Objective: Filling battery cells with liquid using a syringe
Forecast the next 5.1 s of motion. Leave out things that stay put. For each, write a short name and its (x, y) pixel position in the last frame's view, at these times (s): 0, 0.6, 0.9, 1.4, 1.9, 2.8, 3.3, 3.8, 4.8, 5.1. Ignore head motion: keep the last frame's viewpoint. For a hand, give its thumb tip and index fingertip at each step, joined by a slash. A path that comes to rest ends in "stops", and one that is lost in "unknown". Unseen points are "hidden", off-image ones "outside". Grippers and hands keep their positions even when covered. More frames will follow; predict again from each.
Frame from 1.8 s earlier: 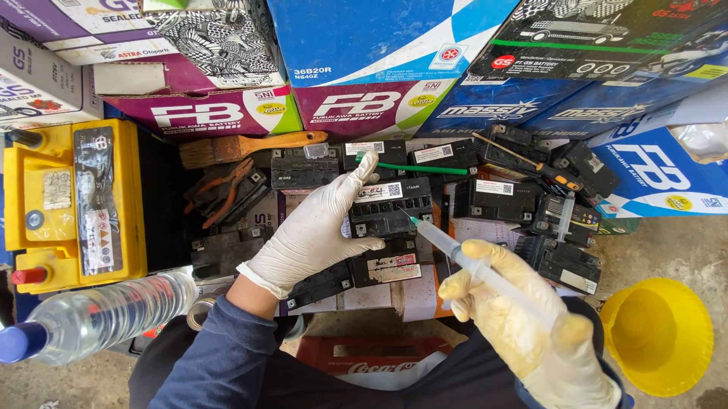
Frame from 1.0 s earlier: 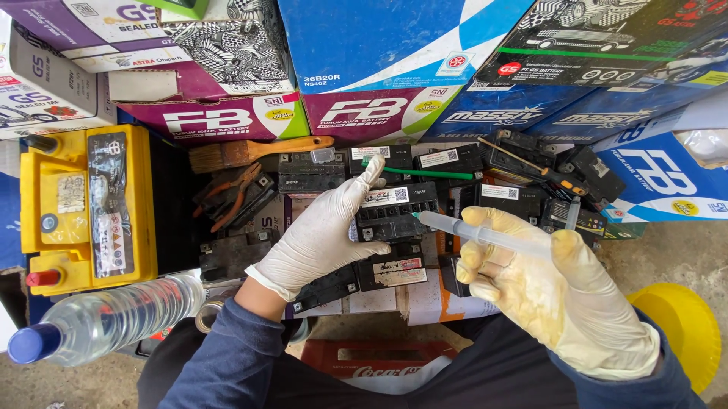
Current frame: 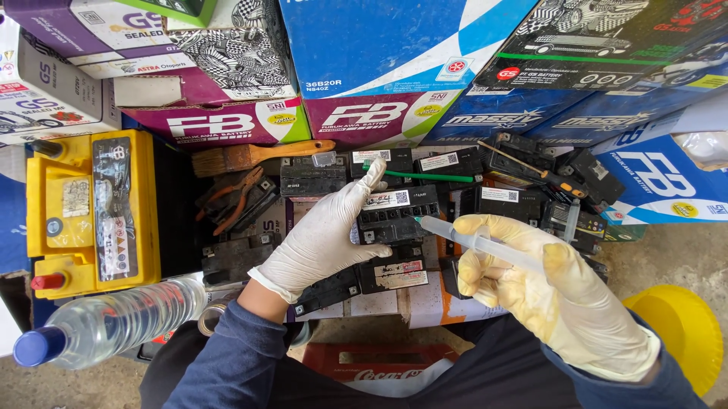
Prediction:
clear plastic syringe: (482, 244) (479, 235) (480, 230) (482, 228) (481, 226) (480, 225) (479, 223) stops
right hand: (559, 246)/(457, 228) (550, 226)/(458, 221) (556, 214)/(462, 216) (555, 204)/(466, 210) (557, 201)/(467, 211) (553, 196)/(470, 210) (549, 196)/(470, 207) (543, 195)/(474, 206) (546, 200)/(470, 205) (536, 198)/(470, 203)

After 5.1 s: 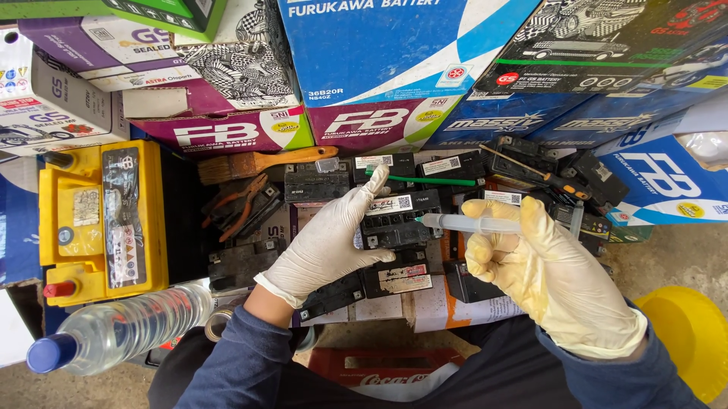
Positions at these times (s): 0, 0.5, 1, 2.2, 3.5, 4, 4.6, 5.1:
clear plastic syringe: (477, 224) (475, 221) (473, 219) (469, 219) (462, 220) (462, 220) (464, 227) (467, 193)
right hand: (537, 201)/(472, 207) (532, 196)/(481, 199) (531, 190)/(467, 203) (517, 200)/(474, 200) (511, 203)/(465, 204) (512, 207)/(468, 205) (476, 234)/(452, 213) (510, 176)/(489, 141)

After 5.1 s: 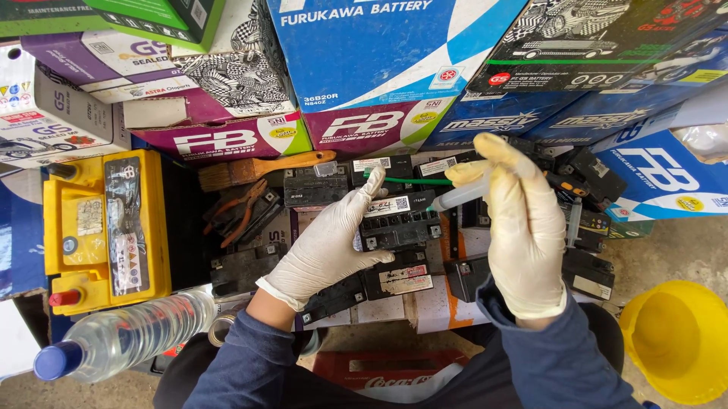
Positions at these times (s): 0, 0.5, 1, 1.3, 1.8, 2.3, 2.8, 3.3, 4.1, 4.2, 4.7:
clear plastic syringe: (464, 193) (453, 167) (442, 165) (441, 154) (436, 150) (452, 152) (442, 157) (440, 155) (497, 164) (498, 164) (483, 174)
right hand: (506, 175)/(484, 142) (486, 128)/(462, 99) (465, 128)/(432, 127) (454, 129)/(415, 130) (451, 124)/(413, 110) (479, 120)/(442, 145) (459, 132)/(430, 159) (460, 138)/(421, 159) (560, 140)/(486, 185) (558, 143)/(484, 186) (499, 149)/(464, 176)

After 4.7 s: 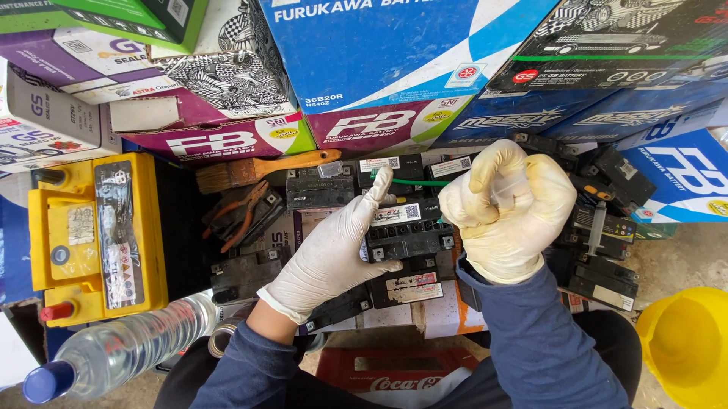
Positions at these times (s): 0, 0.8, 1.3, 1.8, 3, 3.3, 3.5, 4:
clear plastic syringe: (503, 191) (500, 196) (493, 196) (488, 201) (509, 230) (496, 223) (529, 254) (722, 351)
left hand: (400, 271)/(387, 170) (399, 269)/(387, 172) (398, 270)/(387, 171) (399, 269)/(385, 171) (398, 270)/(387, 172) (398, 269)/(385, 172) (407, 270)/(381, 168) (605, 393)/(612, 350)
right hand: (523, 163)/(481, 193) (503, 171)/(477, 188) (510, 160)/(463, 168) (492, 166)/(458, 173) (517, 203)/(499, 247) (498, 223)/(477, 228) (508, 252)/(498, 248) (595, 349)/(613, 319)

